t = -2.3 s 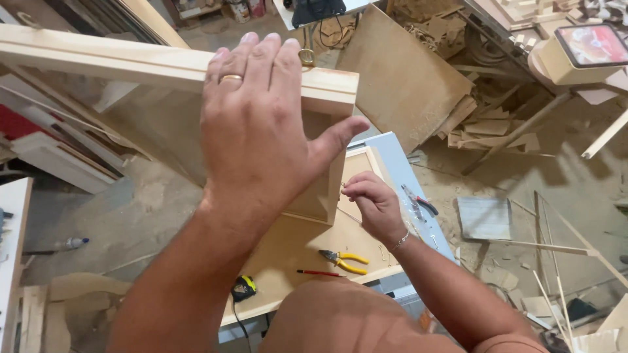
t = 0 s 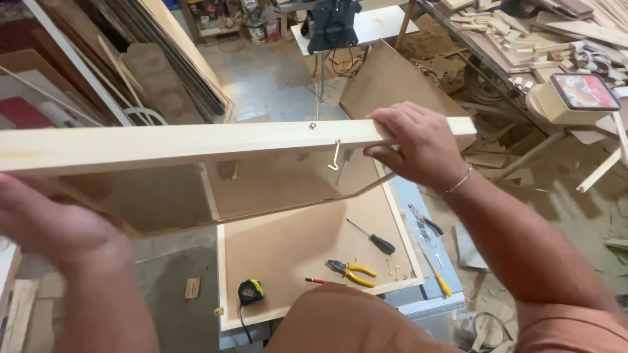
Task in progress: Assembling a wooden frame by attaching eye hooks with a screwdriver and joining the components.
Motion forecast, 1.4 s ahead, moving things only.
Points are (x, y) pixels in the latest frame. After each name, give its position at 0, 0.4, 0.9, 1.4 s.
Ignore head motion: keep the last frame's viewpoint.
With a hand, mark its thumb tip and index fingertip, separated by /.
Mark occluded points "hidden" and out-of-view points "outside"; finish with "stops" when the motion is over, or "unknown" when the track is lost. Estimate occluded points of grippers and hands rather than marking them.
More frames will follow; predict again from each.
wooden frame with glass panel: (250, 176) (283, 192) (290, 197) (303, 204)
left hand: outside (117, 218)/(135, 196) (105, 228)/(91, 217) (313, 191)/(300, 169)
right hand: (365, 152)/(373, 124) (348, 161)/(352, 132) (346, 171)/(348, 143) (353, 173)/(353, 144)

